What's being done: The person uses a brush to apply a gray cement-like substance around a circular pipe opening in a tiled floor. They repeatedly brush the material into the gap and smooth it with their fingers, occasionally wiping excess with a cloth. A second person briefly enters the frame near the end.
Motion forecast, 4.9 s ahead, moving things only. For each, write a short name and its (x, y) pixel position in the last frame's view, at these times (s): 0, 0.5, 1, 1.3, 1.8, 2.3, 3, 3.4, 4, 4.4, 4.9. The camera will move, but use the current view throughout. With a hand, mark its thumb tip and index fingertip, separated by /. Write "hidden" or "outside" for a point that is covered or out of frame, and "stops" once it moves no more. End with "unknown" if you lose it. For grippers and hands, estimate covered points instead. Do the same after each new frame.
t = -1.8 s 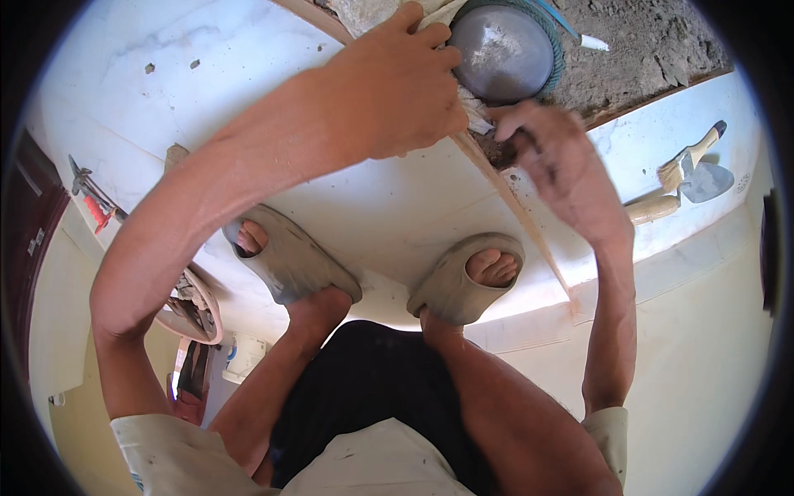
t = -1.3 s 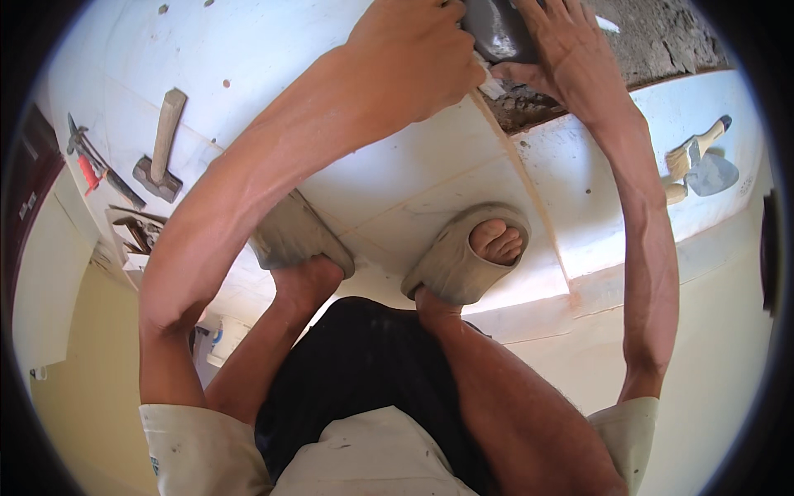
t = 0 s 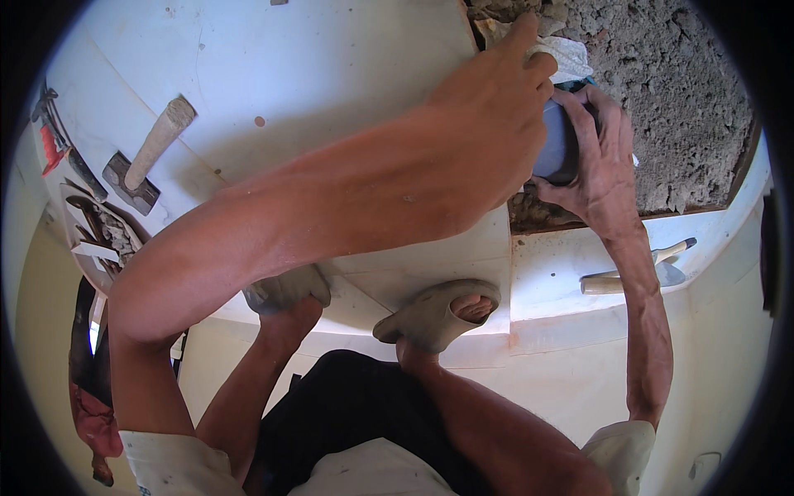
round gray pipe cap: (555, 139) (553, 138) (554, 125) (555, 123) (559, 121) (554, 130) stops
left hand: (506, 145)/(501, 114) (501, 138)/(517, 97) (536, 158)/(601, 122) (518, 151)/(594, 110) (518, 148)/(596, 107) (516, 148)/(597, 112) (520, 151)/(599, 112) (521, 153)/(599, 115) (518, 157)/(595, 115) (515, 154)/(596, 110) (511, 155)/(599, 110)
right hand: (557, 170)/(561, 90) (553, 167)/(573, 114) (600, 194)/(647, 186) (608, 188)/(641, 186) (585, 150)/(595, 150) (586, 145)/(593, 144) (577, 145)/(586, 145) (590, 154)/(598, 158) (611, 167)/(620, 165) (609, 168)/(624, 164) (572, 168)/(593, 157)

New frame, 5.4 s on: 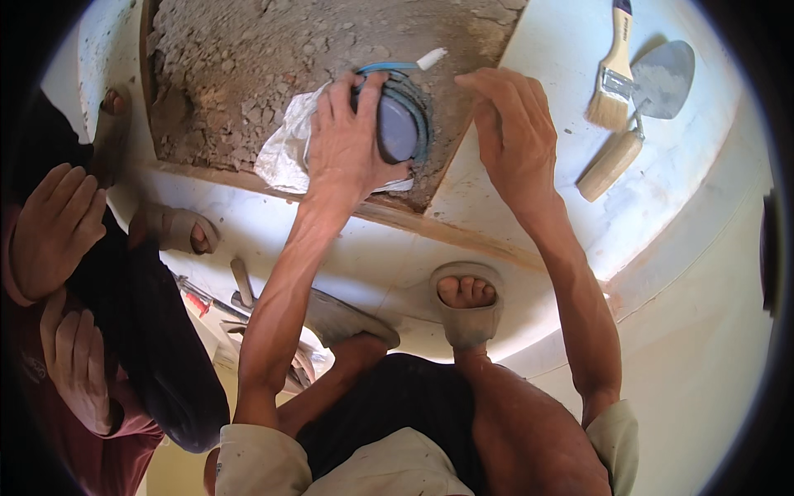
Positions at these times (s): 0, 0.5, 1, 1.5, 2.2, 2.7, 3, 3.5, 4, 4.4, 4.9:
left hand: (397, 160)/(385, 74) (393, 160)/(376, 75) (393, 166)/(373, 80) (392, 167)/(371, 82) (399, 166)/(377, 81) (397, 166)/(377, 81) (399, 167)/(376, 80) (400, 164)/(368, 82) (398, 161)/(356, 90) (397, 164)/(353, 94) (396, 169)/(348, 97)
right hand: (474, 110)/(460, 86) (478, 106)/(477, 85) (478, 107)/(477, 85) (471, 111)/(473, 85) (421, 76)/(401, 75) (412, 73)/(414, 74) (420, 55)/(421, 50) (405, 109)/(410, 82) (410, 102)/(414, 84) (417, 114)/(407, 82) (405, 123)/(397, 88)

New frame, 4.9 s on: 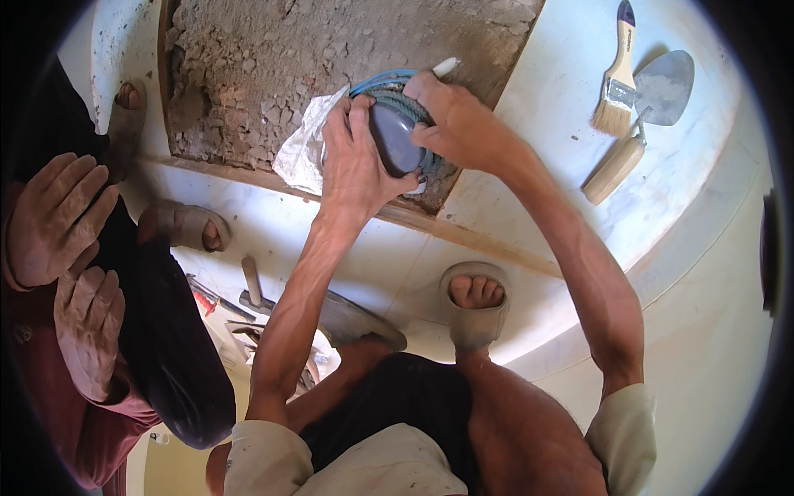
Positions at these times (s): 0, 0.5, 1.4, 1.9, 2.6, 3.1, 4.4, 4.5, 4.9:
left hand: (410, 171)/(366, 100) (411, 166)/(370, 97) (411, 169)/(372, 96) (411, 174)/(381, 113) (418, 169)/(387, 95) (402, 176)/(371, 98) (334, 19)/outside (337, 5)/outside (321, 17)/outside
right hand: (420, 127)/(413, 93) (421, 117)/(409, 85) (401, 102)/(406, 90) (390, 87)/(402, 92) (437, 110)/(419, 78) (432, 109)/(415, 86) (443, 104)/(424, 75) (466, 121)/(448, 90) (556, 248)/(573, 230)

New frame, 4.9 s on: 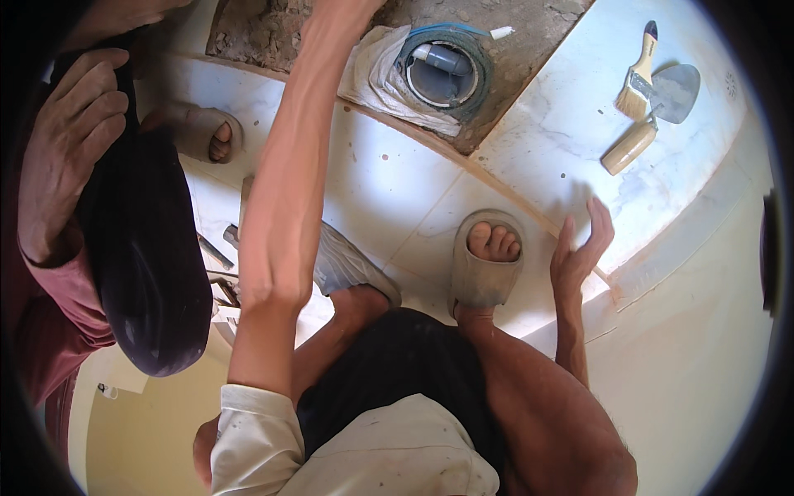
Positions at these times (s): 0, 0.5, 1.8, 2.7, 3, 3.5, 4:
left hand: outside (433, 331)/(430, 305) outside/(316, 467) outside/(350, 480) outside/(321, 468) (292, 473)/(293, 420) (318, 487)/(309, 434)
right hand: (571, 220)/(591, 201) (552, 259)/(573, 239) (552, 255)/(559, 234) (520, 247)/(515, 224) (508, 321)/(497, 295) (475, 450)/(456, 418) (553, 268)/(571, 245)

